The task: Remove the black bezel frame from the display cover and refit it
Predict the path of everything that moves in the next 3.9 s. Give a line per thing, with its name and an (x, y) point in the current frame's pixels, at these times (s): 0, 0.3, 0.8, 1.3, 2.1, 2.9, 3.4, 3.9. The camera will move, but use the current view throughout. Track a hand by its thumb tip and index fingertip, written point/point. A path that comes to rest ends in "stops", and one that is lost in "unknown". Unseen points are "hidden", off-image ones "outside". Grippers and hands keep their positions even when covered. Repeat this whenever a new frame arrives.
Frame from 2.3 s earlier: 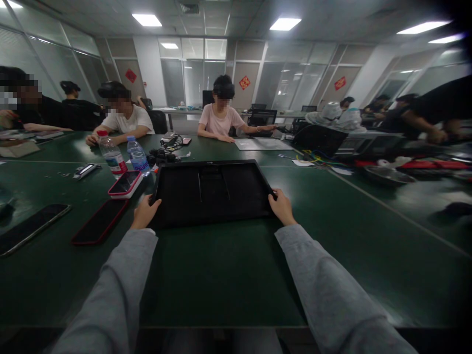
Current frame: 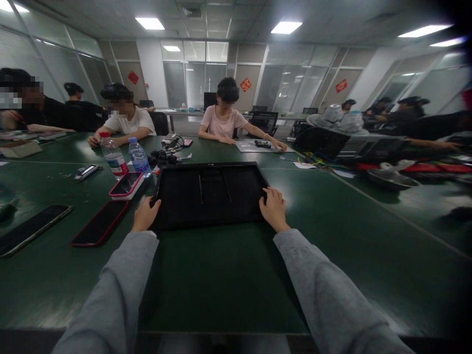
right hand: (264, 198)/(263, 189) (265, 198)/(264, 190) (264, 198)/(263, 190) (264, 199)/(263, 191) (265, 199)/(263, 192) (227, 179)/(230, 166) (207, 181)/(210, 170) (220, 211)/(216, 199)

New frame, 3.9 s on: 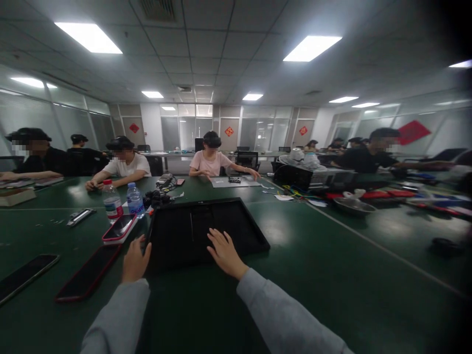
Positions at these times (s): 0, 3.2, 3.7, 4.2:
black bezel frame: (204, 232) hidden hidden (302, 203)
black display cover: (204, 233) hidden hidden (331, 229)
left hand: (148, 242)/(143, 235) (139, 243)/(138, 237) (137, 246)/(133, 241) (140, 244)/(140, 238)

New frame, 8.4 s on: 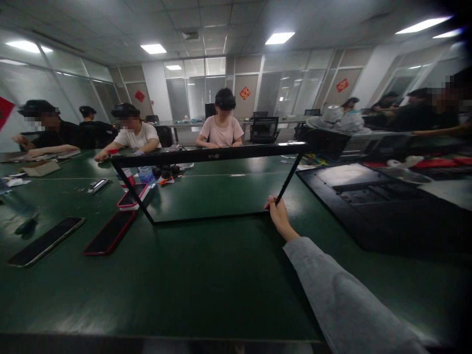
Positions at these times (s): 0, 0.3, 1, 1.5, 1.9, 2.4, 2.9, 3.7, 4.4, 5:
black bezel frame: (211, 186) (209, 184) (212, 182) (214, 199) (214, 203) (214, 206) (213, 205) (211, 194) (209, 187) (215, 186)
right hand: (271, 196)/(269, 200) (271, 196)/(269, 201) (269, 197)/(271, 197) (271, 204)/(271, 199) (270, 206)/(270, 202) (270, 208)/(269, 204) (270, 208)/(269, 204) (272, 204)/(272, 197) stops

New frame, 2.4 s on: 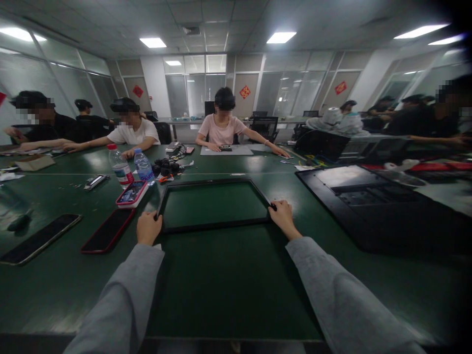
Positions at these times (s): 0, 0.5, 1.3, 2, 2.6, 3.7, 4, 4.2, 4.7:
black bezel frame: (215, 205) (214, 204) (212, 192) (211, 185) (216, 184) (214, 198) (214, 200) stops
left hand: (160, 215)/(157, 212) (160, 215)/(158, 213) (158, 205)/(154, 199) (148, 205)/(138, 199) (156, 204)/(149, 199) (161, 212)/(159, 210) (161, 213)/(159, 212) (162, 214)/(160, 214) (172, 214)/(170, 208)

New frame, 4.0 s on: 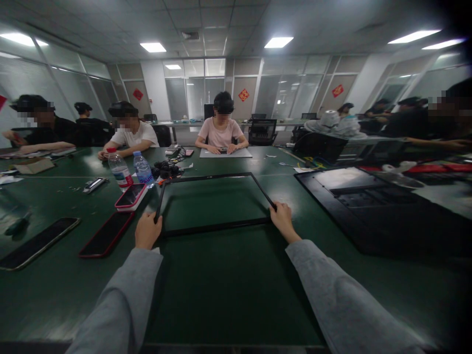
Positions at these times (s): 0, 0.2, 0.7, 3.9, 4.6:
black bezel frame: (214, 203) (214, 206) (214, 206) (211, 192) (211, 199)
left hand: (161, 216)/(158, 215) (161, 217)/(159, 217) (171, 217)/(169, 211) (179, 224)/(172, 219) (185, 234)/(178, 230)

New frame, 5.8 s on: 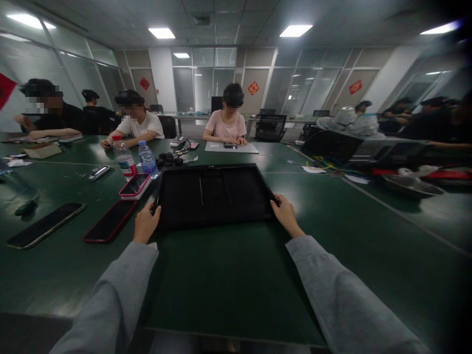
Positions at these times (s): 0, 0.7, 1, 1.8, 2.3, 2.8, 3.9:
left hand: (160, 207)/(156, 201) (188, 206)/(183, 193) (204, 209)/(200, 196) (203, 209)/(201, 197) (203, 209)/(202, 198) (168, 197)/(160, 185) (159, 198)/(156, 194)
right hand: (271, 200)/(271, 194) (256, 199)/(258, 189) (221, 203)/(221, 191) (221, 205)/(219, 199) (221, 204)/(222, 190) (222, 204)/(219, 200) (266, 199)/(267, 194)

